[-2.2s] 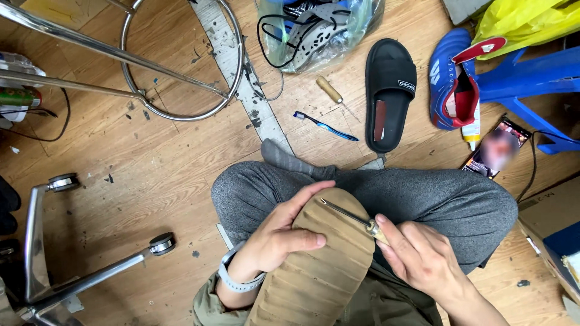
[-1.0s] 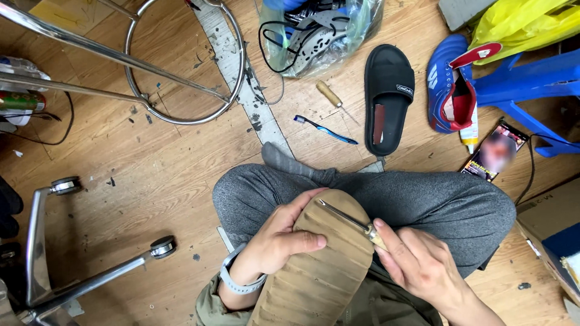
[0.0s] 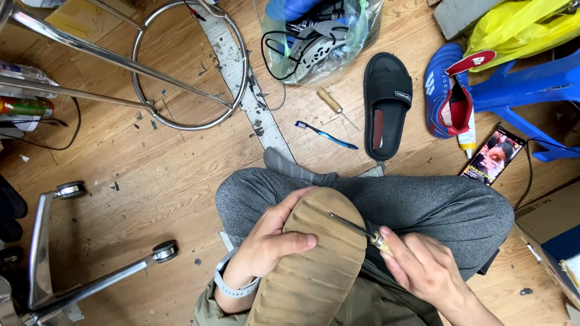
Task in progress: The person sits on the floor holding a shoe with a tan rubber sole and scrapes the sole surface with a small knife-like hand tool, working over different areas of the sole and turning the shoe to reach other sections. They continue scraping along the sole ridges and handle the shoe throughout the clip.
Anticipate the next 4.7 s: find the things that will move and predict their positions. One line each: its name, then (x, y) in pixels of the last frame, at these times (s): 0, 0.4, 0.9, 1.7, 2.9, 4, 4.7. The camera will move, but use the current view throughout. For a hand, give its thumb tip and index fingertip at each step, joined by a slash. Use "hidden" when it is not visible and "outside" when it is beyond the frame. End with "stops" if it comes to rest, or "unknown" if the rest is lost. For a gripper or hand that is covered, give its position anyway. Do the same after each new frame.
tan rubber slide sandal: (310, 268) (313, 269) (311, 269) (303, 234) (310, 267) (328, 268) (329, 270)
wooden-handled scraping tool: (373, 238) (370, 235) (366, 235) (388, 198) (365, 208) (371, 211) (438, 210)
left hand: (313, 243)/(323, 193) (320, 243)/(329, 194) (315, 244)/(325, 193) (284, 193)/(285, 146) (286, 238)/(288, 178) (314, 239)/(316, 181) (319, 243)/(323, 185)
right hand: (388, 251)/(387, 228) (384, 247)/(382, 224) (380, 247)/(378, 223) (395, 209)/(400, 190) (376, 211)/(370, 198) (383, 214)/(379, 200) (445, 218)/(449, 202)

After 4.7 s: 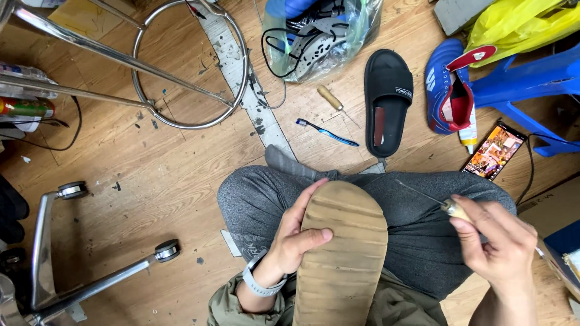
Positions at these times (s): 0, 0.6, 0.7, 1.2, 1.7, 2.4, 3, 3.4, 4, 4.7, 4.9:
wooden-handled scraping tool: (446, 206) (374, 213) (374, 213) (391, 215) (414, 212) (369, 212) (390, 216) (437, 205) (370, 213) (377, 215) (385, 217)
right hand: (453, 213)/(456, 197) (383, 223)/(385, 206) (382, 222)/(383, 207) (402, 222)/(400, 209) (421, 225)/(424, 209) (380, 220)/(380, 205) (400, 218)/(401, 215) (449, 210)/(448, 204) (380, 219)/(381, 212) (387, 221)/(387, 213) (393, 224)/(396, 218)

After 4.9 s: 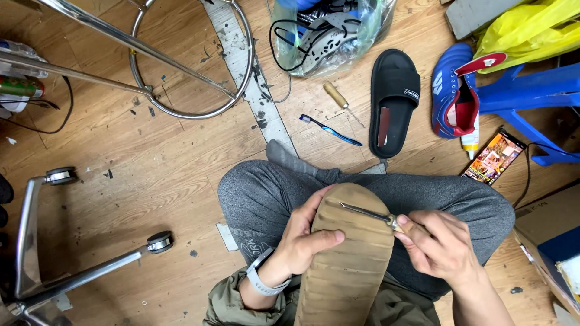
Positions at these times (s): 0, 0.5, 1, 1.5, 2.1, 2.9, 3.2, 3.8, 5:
tan rubber slide sandal: (346, 264) (347, 265) (350, 267) (355, 266) (361, 264) (360, 264) (359, 265) (363, 264) (341, 263)
wooden-handled scraping tool: (390, 220) (382, 217) (393, 223) (388, 216) (404, 222) (409, 222) (408, 225) (397, 222) (485, 232)
left hand: (340, 238)/(342, 188) (342, 241)/(346, 190) (342, 244)/(346, 191) (353, 242)/(356, 189) (357, 239)/(360, 189) (354, 239)/(359, 188) (353, 241)/(359, 189) (359, 242)/(362, 190) (327, 240)/(332, 186)
right hand: (398, 227)/(401, 221) (390, 225)/(392, 215) (401, 231)/(405, 224) (396, 224)/(399, 217) (411, 230)/(416, 223) (417, 230)/(420, 223) (419, 234)/(420, 225) (404, 229)/(408, 222) (485, 245)/(501, 232)

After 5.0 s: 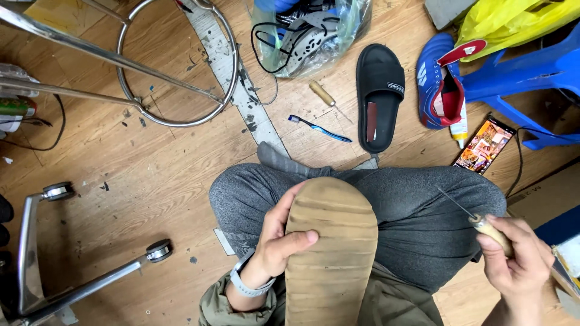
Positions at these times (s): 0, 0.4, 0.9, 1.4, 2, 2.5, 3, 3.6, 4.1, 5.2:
tan rubber slide sandal: (329, 260) (331, 263) (334, 261) (334, 259) (334, 265) (336, 266) (343, 270) (348, 273) stops
wooden-handled scraping tool: (476, 220) (384, 214) (379, 215) (387, 209) (414, 213) (407, 213) (402, 197) (390, 185) (379, 179) (401, 171)
left hand: (314, 238)/(317, 183) (317, 242)/(322, 186) (322, 243)/(328, 185) (323, 241)/(329, 183) (318, 254)/(329, 188) (325, 257)/(338, 192) (331, 263)/(346, 197) (334, 266)/(355, 200) (334, 264)/(352, 199) (339, 262)/(358, 197)
right hand: (476, 233)/(491, 219) (392, 226)/(393, 210) (386, 227)/(383, 211) (393, 220)/(392, 203) (424, 226)/(418, 210) (418, 225)/(412, 205) (415, 207)/(404, 187) (404, 188)/(387, 177) (392, 180)/(374, 172) (420, 170)/(397, 161)

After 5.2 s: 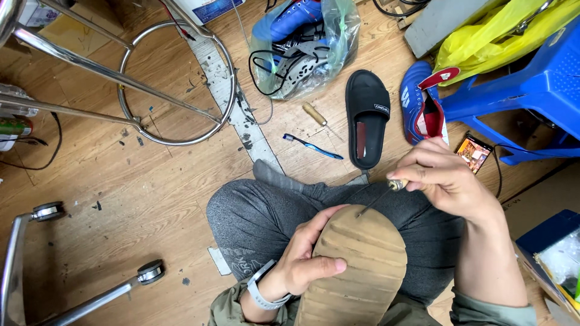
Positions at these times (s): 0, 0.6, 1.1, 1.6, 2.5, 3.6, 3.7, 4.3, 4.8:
tan rubber slide sandal: (352, 275) (360, 265) (367, 262) (367, 259) (364, 271) (350, 261) (342, 258) (333, 241) (391, 199)
wooden-handled scraping tool: (392, 186) (388, 186) (411, 187) (401, 200) (400, 228) (390, 212) (398, 207) (404, 190) (444, 173)
left hand: (340, 267)/(355, 209) (342, 259)/(348, 203) (350, 261)/(352, 205) (351, 263)/(349, 202) (344, 276)/(346, 211) (330, 263)/(329, 202) (317, 260)/(316, 200) (312, 226)/(305, 175) (386, 179)/(387, 128)
right hand: (409, 185)/(388, 177) (396, 188)/(388, 178) (418, 190)/(410, 177) (404, 200)/(399, 193) (409, 229)/(390, 220) (393, 215)/(386, 205) (404, 210)/(392, 198) (409, 191)/(408, 181) (451, 180)/(444, 162)

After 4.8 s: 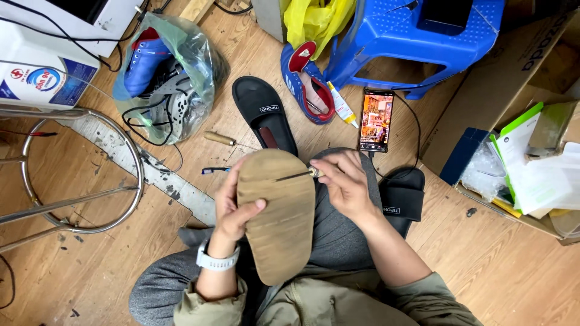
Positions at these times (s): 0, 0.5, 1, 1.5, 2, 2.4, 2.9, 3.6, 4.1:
tan rubber slide sandal: (278, 217) (289, 225) (284, 230) (274, 238) (271, 240) (273, 238) (275, 239) (255, 231) (258, 241)
wooden-handled scraping tool: (311, 172) (312, 177) (323, 173) (297, 191) (310, 172) (314, 178) (304, 195) (294, 203) (294, 184)
left hand: (262, 203)/(249, 151) (268, 222)/(251, 179) (271, 239)/(250, 196) (263, 248)/(239, 208) (261, 253)/(238, 212) (266, 250)/(243, 208) (273, 257)/(246, 216) (273, 249)/(246, 233) (275, 265)/(250, 249)
right hand: (319, 176)/(309, 161) (320, 175)/(311, 168) (329, 172)/(323, 163) (305, 185)/(293, 183) (320, 170)/(308, 163) (322, 175)/(310, 168) (320, 190)/(300, 184) (298, 202)/(288, 195) (309, 178)/(284, 181)

